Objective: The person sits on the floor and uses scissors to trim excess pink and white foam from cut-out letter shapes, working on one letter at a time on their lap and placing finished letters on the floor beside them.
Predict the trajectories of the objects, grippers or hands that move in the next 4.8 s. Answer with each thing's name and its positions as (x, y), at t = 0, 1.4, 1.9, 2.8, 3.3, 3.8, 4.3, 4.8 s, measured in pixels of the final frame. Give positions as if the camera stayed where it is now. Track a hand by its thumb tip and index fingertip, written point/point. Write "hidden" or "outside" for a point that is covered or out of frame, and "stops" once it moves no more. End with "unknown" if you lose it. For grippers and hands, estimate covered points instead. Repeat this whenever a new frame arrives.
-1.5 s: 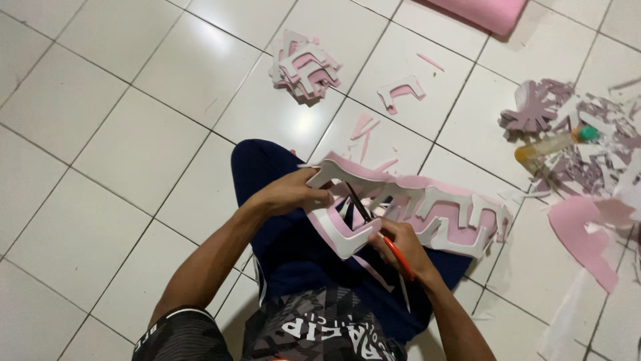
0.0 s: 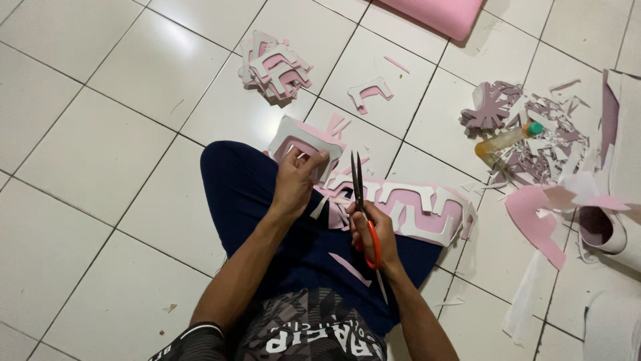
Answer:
orange-handled scissors: (362, 213) (366, 220) (364, 220) (386, 220) (390, 236) (363, 238) (347, 254) (342, 242)
long pink foam strip with white letters: (401, 208) (401, 208) (401, 208) (401, 208) (401, 208) (386, 193) (382, 192) (377, 201)
pink and white foam letter: (306, 143) (337, 172) (338, 179) (335, 198) (364, 100) stops
pink and white foam letter: hidden hidden hidden hidden hidden (317, 150) (313, 176) (310, 189)
left hand: (324, 155)/(323, 146) (349, 183)/(347, 170) (341, 159)/(342, 142) (345, 180)/(351, 165) (337, 130)/(326, 127) (327, 164)/(321, 166) (333, 182)/(320, 184) (331, 194)/(318, 200)
right hand: (357, 213)/(348, 214) (361, 220)/(348, 224) (363, 220)/(352, 235) (386, 219)/(369, 225) (396, 231)/(372, 235) (366, 234)/(348, 241) (341, 252)/(330, 251) (339, 242)/(326, 245)

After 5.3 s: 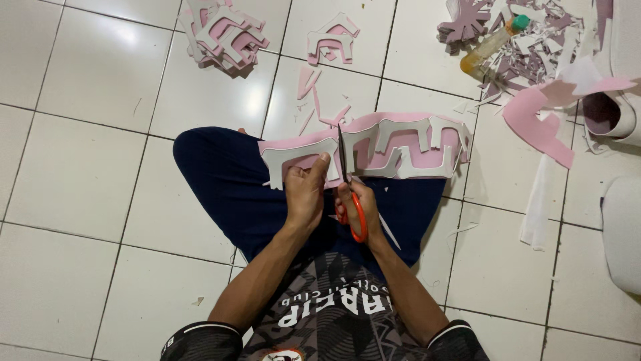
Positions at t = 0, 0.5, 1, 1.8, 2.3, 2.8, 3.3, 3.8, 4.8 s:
orange-handled scissors: (348, 189) (349, 186) (341, 185) (354, 189) (365, 189) (367, 189) (364, 189) (368, 183) (363, 186)
long pink foam strip with white letters: (367, 147) (401, 148) stops
pink and white foam letter: (301, 158) (296, 150) (279, 135) (296, 128) (322, 148) (329, 149) (328, 153) (324, 162) (323, 175)
left hand: (325, 156)/(318, 175) (312, 153)/(308, 152) (301, 136)/(294, 134) (323, 156)/(318, 133) (336, 152)/(334, 147) (341, 154)/(338, 146) (331, 135)/(335, 125) (333, 147)/(335, 138) (338, 163)/(337, 164)
right hand: (342, 186)/(338, 201) (346, 183)/(335, 195) (337, 187)/(323, 180) (351, 194)/(334, 186) (358, 189)/(348, 197) (360, 187)/(351, 194) (359, 188)/(347, 196) (369, 183)/(350, 191) (357, 192)/(348, 196)

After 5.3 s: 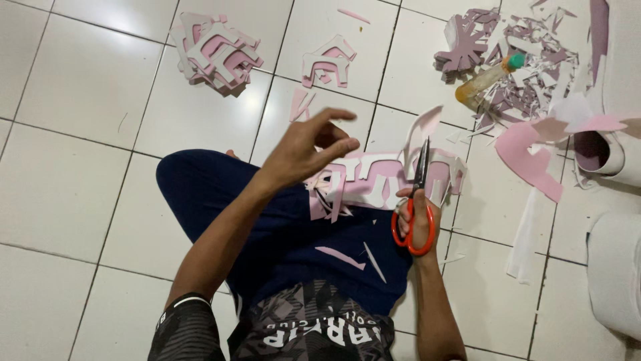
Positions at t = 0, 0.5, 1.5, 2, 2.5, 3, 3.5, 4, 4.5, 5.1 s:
orange-handled scissors: (418, 195) (388, 202) (400, 190) (419, 202) (419, 195) (423, 196) (414, 212) (364, 239) (370, 227) (375, 227)
long pink foam strip with white letters: (387, 179) (387, 179) (387, 179) (387, 179) (388, 178) (380, 176) (387, 156) (384, 162) (379, 167) (378, 151)
pink and white foam letter: (423, 130) (390, 140) (335, 155) (331, 65) stops
pink and white foam letter: hidden hidden hidden hidden hidden hidden (342, 154) (331, 170) (325, 177) (316, 148)
left hand: (350, 147)/(348, 126) (355, 162)/(378, 132) (339, 137)/(342, 136) (313, 95)/(315, 93) (335, 171)/(332, 158) (332, 201)/(330, 190) (369, 156)/(374, 157) (359, 174)/(355, 163) (362, 182)/(360, 176) (345, 169)/(347, 164)
right hand: (418, 191)/(396, 197) (392, 203)/(368, 205) (400, 186)/(380, 192) (428, 193)/(403, 196) (427, 187)/(403, 192) (438, 186)/(409, 185) (417, 207)/(404, 197) (363, 237)/(350, 242) (369, 222)/(355, 229) (375, 228)/(360, 234)

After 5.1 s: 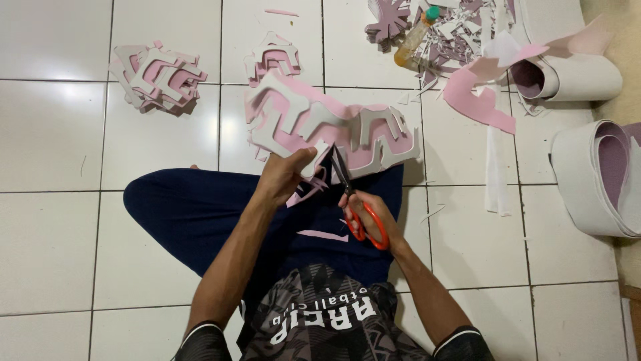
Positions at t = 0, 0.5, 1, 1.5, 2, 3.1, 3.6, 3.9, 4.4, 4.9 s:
orange-handled scissors: (353, 196) (367, 185) (378, 180) (352, 179) (341, 186) (318, 189) (324, 178) (317, 178) (324, 163) (307, 177)
long pink foam strip with white letters: (335, 125) (340, 122) (356, 122) (344, 114) (332, 124) (321, 141) (327, 145) (326, 143) (343, 149) (343, 149)
pink and white foam letter: (278, 138) (291, 126) (316, 127) (306, 138) (301, 158) (288, 187) (285, 208) (274, 200) (219, 151) (234, 146)
left hand: (310, 150)/(312, 146) (320, 151)/(318, 143) (323, 165)/(326, 149) (316, 153)/(314, 142) (289, 138)/(291, 136) (263, 169)/(265, 149) (262, 179)/(259, 161) (260, 178)/(264, 168) (241, 157)/(235, 147) (262, 154)/(259, 145)
right hand: (352, 196)/(342, 207) (362, 187)/(362, 201) (371, 190)/(384, 193) (348, 182)/(338, 192) (333, 190)/(337, 202) (311, 192)/(305, 199) (316, 187)/(333, 188) (311, 184)/(323, 192) (317, 165)/(315, 175) (300, 182)/(296, 187)

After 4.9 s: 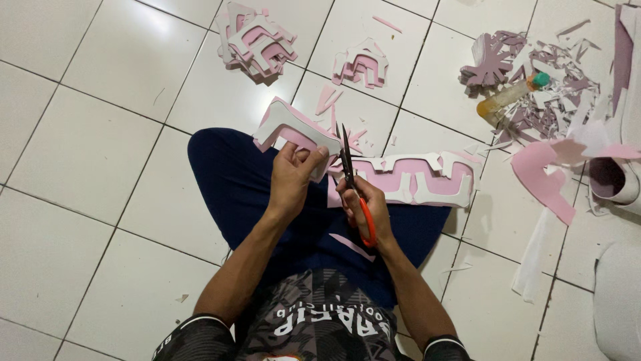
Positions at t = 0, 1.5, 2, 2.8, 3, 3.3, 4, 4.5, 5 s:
orange-handled scissors: (354, 189) (358, 202) (357, 199) (399, 194) (414, 208) (416, 209) (402, 210) (351, 224) (349, 216)
long pink foam strip with white letters: (403, 179) (403, 179) (403, 179) (403, 179) (403, 179) (403, 179) (377, 158) (374, 164) (373, 170)
pink and white foam letter: (297, 133) (324, 163) (327, 173) (330, 172) (355, 98) (365, 67) stops
pink and white foam letter: hidden hidden hidden hidden hidden hidden (301, 132) (309, 155) (310, 162)
left hand: (322, 151)/(321, 141) (332, 169)/(333, 163) (332, 160)/(335, 144) (331, 155)/(333, 150) (343, 89)/(348, 98) (330, 85)/(329, 90) (320, 140)/(316, 140) (332, 160)/(322, 165) (333, 165)/(323, 170)
right hand: (347, 191)/(339, 193) (356, 203)/(344, 215) (358, 203)/(343, 209) (405, 191)/(385, 200) (425, 202)/(399, 208) (429, 204)/(402, 210) (403, 207)/(389, 211) (344, 222)/(336, 221) (347, 215)/(336, 220)

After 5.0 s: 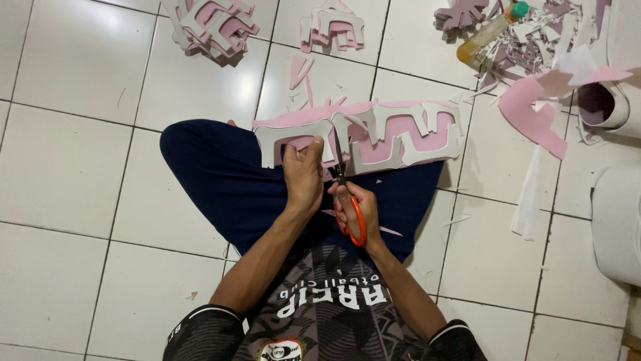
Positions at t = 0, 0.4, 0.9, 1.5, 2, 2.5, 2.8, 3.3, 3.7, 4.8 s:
orange-handled scissors: (344, 189) (347, 178) (342, 175) (336, 176) (350, 177) (346, 182) (348, 181) (349, 185) (345, 193) (353, 175)
long pink foam strip with white letters: (359, 137) (361, 141) (396, 139) stops
pink and white foam letter: (294, 140) (297, 149) (290, 146) (272, 132) (277, 124) (292, 134) (297, 132) (306, 145) (293, 128) (305, 164)
left hand: (318, 139)/(309, 146) (321, 149)/(314, 156) (310, 151)/(301, 156) (299, 140)/(296, 138) (303, 151)/(299, 136) (315, 156)/(307, 136) (320, 154)/(309, 128) (326, 162)/(323, 141) (303, 127)/(305, 120) (319, 146)/(318, 121)
right hand: (341, 188)/(331, 195) (342, 177)/(338, 189) (339, 172)/(334, 188) (333, 180)/(321, 179) (349, 181)/(334, 179) (344, 188)/(331, 191) (350, 188)/(330, 184) (345, 189)/(344, 207) (341, 195)/(329, 198) (351, 179)/(335, 179)

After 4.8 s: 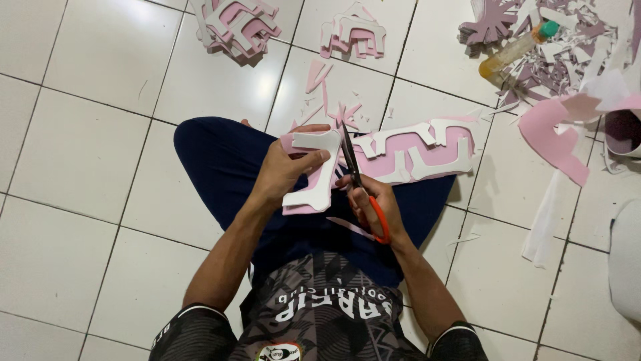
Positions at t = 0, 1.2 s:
orange-handled scissors: (360, 186) (434, 177)
long pink foam strip with white letters: (409, 152) (392, 156)
pink and white foam letter: (312, 170) (353, 36)
left hand: (328, 153)/(329, 129) (361, 177)/(348, 177)
right hand: (357, 190)/(342, 187) (437, 165)/(429, 159)

